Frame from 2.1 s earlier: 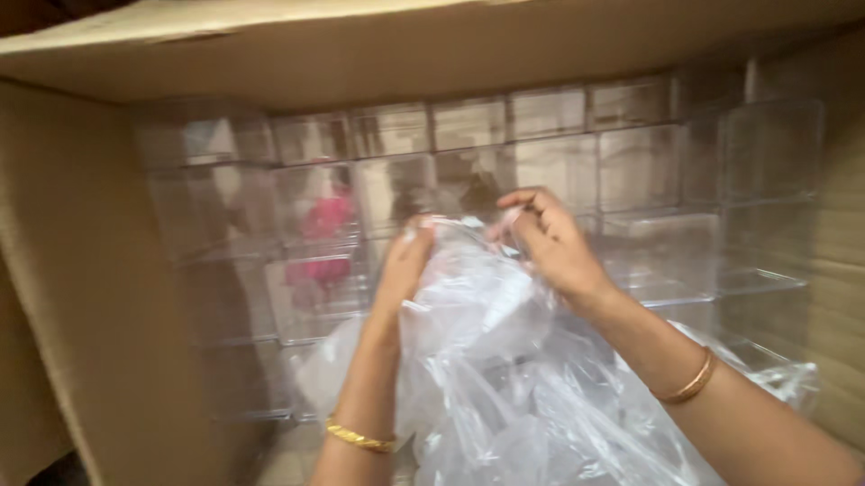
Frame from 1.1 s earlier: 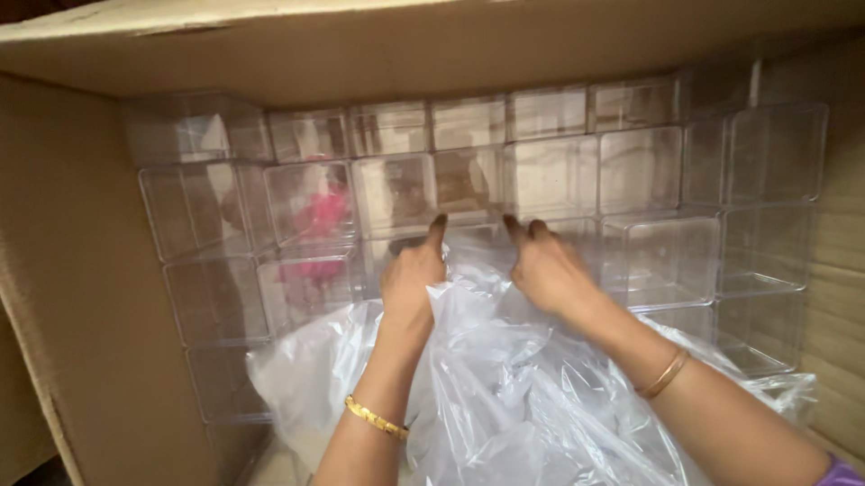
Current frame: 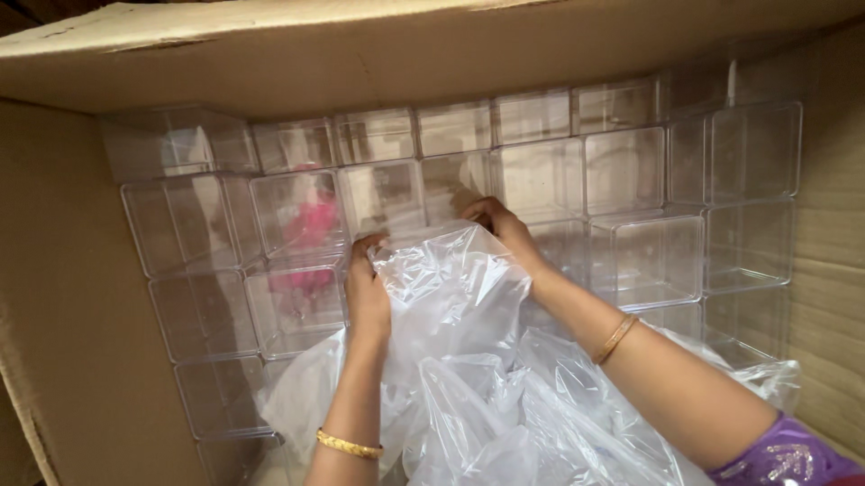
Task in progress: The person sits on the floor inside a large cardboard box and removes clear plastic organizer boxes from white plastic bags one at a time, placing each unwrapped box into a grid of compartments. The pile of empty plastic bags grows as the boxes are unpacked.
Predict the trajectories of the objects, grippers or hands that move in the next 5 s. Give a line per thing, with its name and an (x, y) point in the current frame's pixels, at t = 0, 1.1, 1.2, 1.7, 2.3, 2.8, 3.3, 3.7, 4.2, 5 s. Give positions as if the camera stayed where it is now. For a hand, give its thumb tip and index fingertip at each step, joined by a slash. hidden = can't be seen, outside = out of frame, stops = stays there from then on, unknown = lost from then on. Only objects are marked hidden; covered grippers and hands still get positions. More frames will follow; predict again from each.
bunch of thin plastic bags: (304, 392) (186, 369) (146, 370) (201, 334) (330, 338) (363, 211) (355, 220) (382, 263) (388, 293) (356, 324)
thin plastic bag: (446, 290) (320, 393) (311, 406) (379, 433) hidden hidden hidden hidden hidden hidden
clear plastic box: (435, 257) (324, 439) (318, 458) (373, 461) hidden hidden hidden hidden hidden hidden
thin plastic bag: hidden hidden hidden hidden (447, 292) (482, 269) (472, 257) (517, 214) (506, 204) (487, 262)
clear plastic box: hidden hidden hidden hidden hidden hidden hidden (532, 187) (535, 192) (495, 213)
left hand: (384, 259)/(380, 236) (247, 179)/(240, 174) (176, 162)/(172, 163) (326, 150)/(340, 157) (449, 246)/(454, 235) (409, 205)/(421, 221) (415, 161)/(429, 168) (494, 169)/(477, 169) (481, 162)/(483, 157) (470, 222)/(469, 241)
right hand: (468, 228)/(467, 218) (340, 355)/(318, 367) (340, 387)/(320, 396) (422, 351)/(415, 350) (478, 261)/(472, 257) (639, 192)/(614, 227) (543, 251)/(539, 260) (601, 153)/(587, 132) (603, 150)/(580, 132) (540, 173)/(514, 172)

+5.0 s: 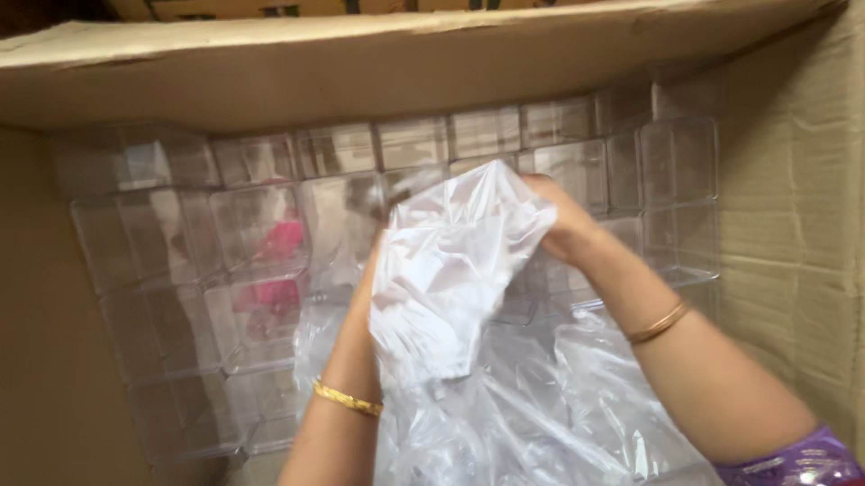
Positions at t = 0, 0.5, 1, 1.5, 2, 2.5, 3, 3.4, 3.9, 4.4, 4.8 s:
bunch of thin plastic bags: (324, 337) (219, 303) (248, 364) (291, 374) (284, 384) (279, 381) (272, 393) (273, 393) (272, 392) (288, 377) (292, 377)
thin plastic bag: (453, 270) (286, 427) (377, 468) hidden hidden hidden hidden hidden hidden hidden hidden
clear plastic box: (459, 223) (280, 469) hidden hidden hidden hidden hidden hidden hidden hidden hidden
clear plastic box: hidden hidden (434, 285) (440, 271) (417, 263) (409, 250) (413, 242) (416, 250) (418, 253) (438, 268) (444, 273)
clear plastic lid: hidden (505, 300) (505, 300) (493, 255) (455, 214) (462, 234) (445, 236) (439, 247) (437, 249) hidden hidden
left hand: (436, 232)/(436, 251) (319, 237)/(321, 184) (408, 218)/(393, 209) (413, 254)/(412, 248) (381, 226)/(413, 232) (368, 232)/(443, 250) (376, 235)/(419, 254) (385, 239)/(424, 261) (390, 247)/(409, 254) (386, 236)/(400, 230) (396, 240)/(413, 228)
right hand: (498, 184)/(475, 182) (301, 388)/(277, 395) (408, 451)/(390, 442) (491, 265)/(489, 251) (493, 202)/(459, 206) (479, 228)/(476, 190) (455, 293)/(458, 195) (455, 310)/(444, 199) (451, 315)/(437, 205) (453, 304)/(441, 238) (451, 268)/(442, 253)

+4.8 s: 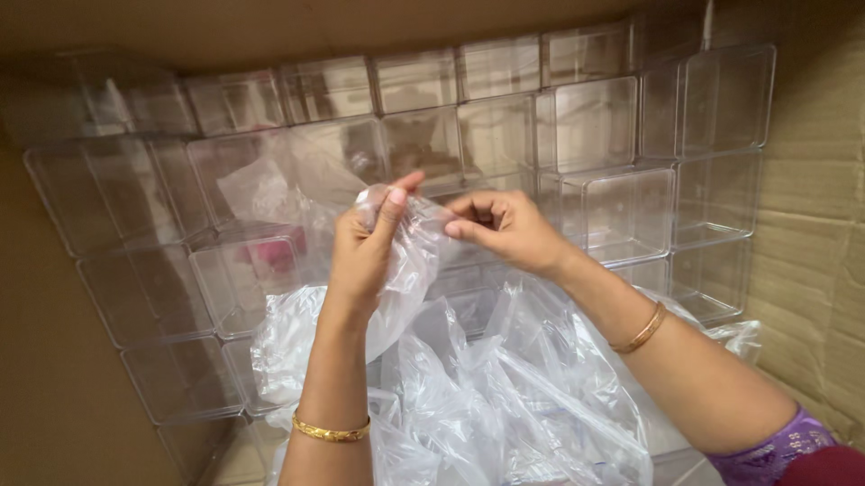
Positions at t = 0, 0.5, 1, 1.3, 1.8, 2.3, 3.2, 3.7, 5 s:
bunch of thin plastic bags: (295, 337) (289, 347) (282, 367) (290, 350) (282, 343) (264, 357) (277, 374) (227, 442) (286, 418)
clear plastic box: (453, 243) (453, 243) (453, 243) (453, 198) (410, 204) outside outside outside outside
thin plastic bag: (419, 250) (441, 270) (451, 263) (451, 233) (412, 234) (487, 406) (511, 441) (498, 469) outside
bunch of bagged clear boxes: (520, 392) (520, 392) (520, 392) (520, 392) (520, 392) (520, 392) (489, 400) (490, 413) (521, 423)
left hand: (399, 195)/(416, 182) (353, 204)/(378, 210) (402, 237)/(414, 208) (398, 184)/(399, 179) (354, 161)/(348, 148) (375, 271)/(373, 266) (491, 341)/(477, 317) (463, 353)/(452, 317) (443, 406)/(443, 377)
right hand: (457, 224)/(448, 208) (531, 182)/(520, 216) (502, 198)/(473, 182) (507, 153)/(498, 143) (445, 137)/(428, 143) (507, 463)/(451, 450) (509, 386)/(505, 279) (479, 391)/(485, 370) (459, 436)/(461, 396)

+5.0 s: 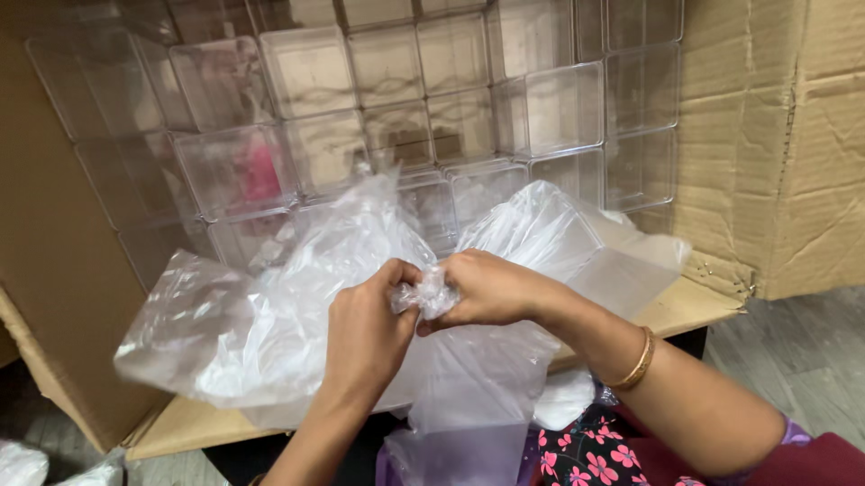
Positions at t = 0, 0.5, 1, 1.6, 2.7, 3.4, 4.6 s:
bunch of thin plastic bags: (270, 311) (308, 290) (84, 237) (251, 293) (581, 257) (609, 302) (311, 242)
clear plastic box: (466, 425) (434, 429) (459, 423) (441, 424) hidden hidden hidden
thin plastic bag: (466, 385) (448, 388) (445, 389) (441, 396) hidden hidden hidden
bunch of bagged clear boxes: (487, 324) (482, 327) (432, 328) (470, 343) outside outside hidden
left hand: (414, 307)/(413, 280) (437, 304)/(442, 271) (158, 296)/(137, 236) (439, 300)/(450, 260) (720, 275)/(760, 221) (749, 353)/(804, 315) (323, 286)/(308, 263)
right hand: (430, 333)/(433, 305) (443, 300)/(449, 298) (429, 299)/(462, 293) (459, 319)/(454, 298) outside outside (785, 30)/(731, 34)

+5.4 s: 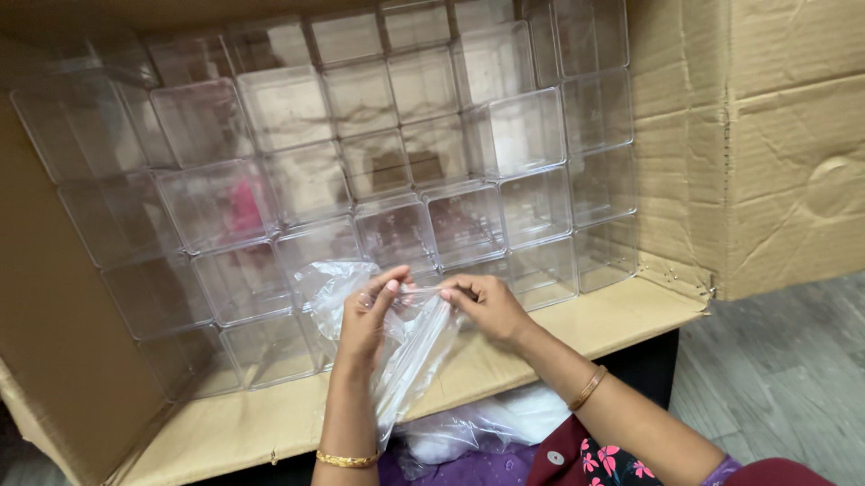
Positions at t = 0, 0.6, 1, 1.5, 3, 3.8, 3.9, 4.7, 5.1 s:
bunch of thin plastic bags: (345, 297) (328, 285) (323, 268) (324, 281) (358, 272) (395, 267) (414, 264) hidden hidden
thin plastic bag: (412, 351) (422, 338) (459, 263) (459, 288) (498, 276) (531, 269) stops
clear plastic box: (466, 227) (466, 227) (466, 227) (469, 226) (504, 302) stops
thin plastic bag: hidden hidden hidden hidden (358, 272) (395, 267) (413, 264) (445, 278) (415, 312)
left hand: (396, 284)/(402, 268) (381, 274)/(396, 286) (418, 211)/(412, 199) (428, 210)/(425, 187) (349, 166)/(356, 150) (385, 244)/(395, 225) (384, 248)/(391, 222) (358, 216)/(349, 226) (357, 232)/(361, 212)
right hand: (439, 297)/(431, 297) (476, 249)/(470, 268) (501, 172)/(490, 161) (518, 201)/(496, 180) (506, 269)/(488, 251) (432, 193)/(418, 191) (431, 200)/(417, 200) (472, 154)/(463, 160) (455, 206)/(437, 198)

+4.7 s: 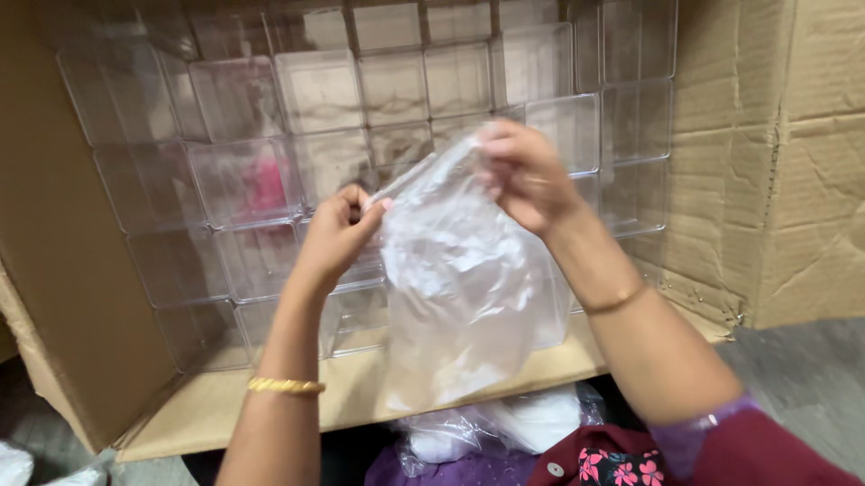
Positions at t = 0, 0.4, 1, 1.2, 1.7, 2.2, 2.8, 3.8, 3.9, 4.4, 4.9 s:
thin plastic bag: (459, 277) (424, 308) (402, 262) (416, 252) (445, 299) stops
clear plastic box: (413, 227) (413, 227) (386, 237) (411, 232) (448, 323) stops
stack of flat white plastic bags: (500, 427) (500, 427) (500, 427) (500, 427) (500, 427) (500, 427) (500, 427) (494, 428) (494, 428) (507, 426) (535, 416)
left hand: (377, 207)/(368, 215) (375, 222)/(380, 203) (333, 208)/(336, 201) (345, 173)/(343, 180) (379, 224)/(355, 188) (407, 241)/(364, 195) (400, 244)/(356, 197) (407, 242)/(363, 194) (407, 242)/(363, 194) unknown
right hand: (499, 155)/(489, 160) (475, 205)/(457, 196) (417, 194)/(405, 198) (437, 176)/(412, 200) (451, 294)/(455, 279) (625, 341)/(612, 333) (579, 414)/(567, 394) (584, 402)/(575, 387) (587, 402)/(576, 385) (651, 382)/(633, 362) (715, 306)/(703, 288)

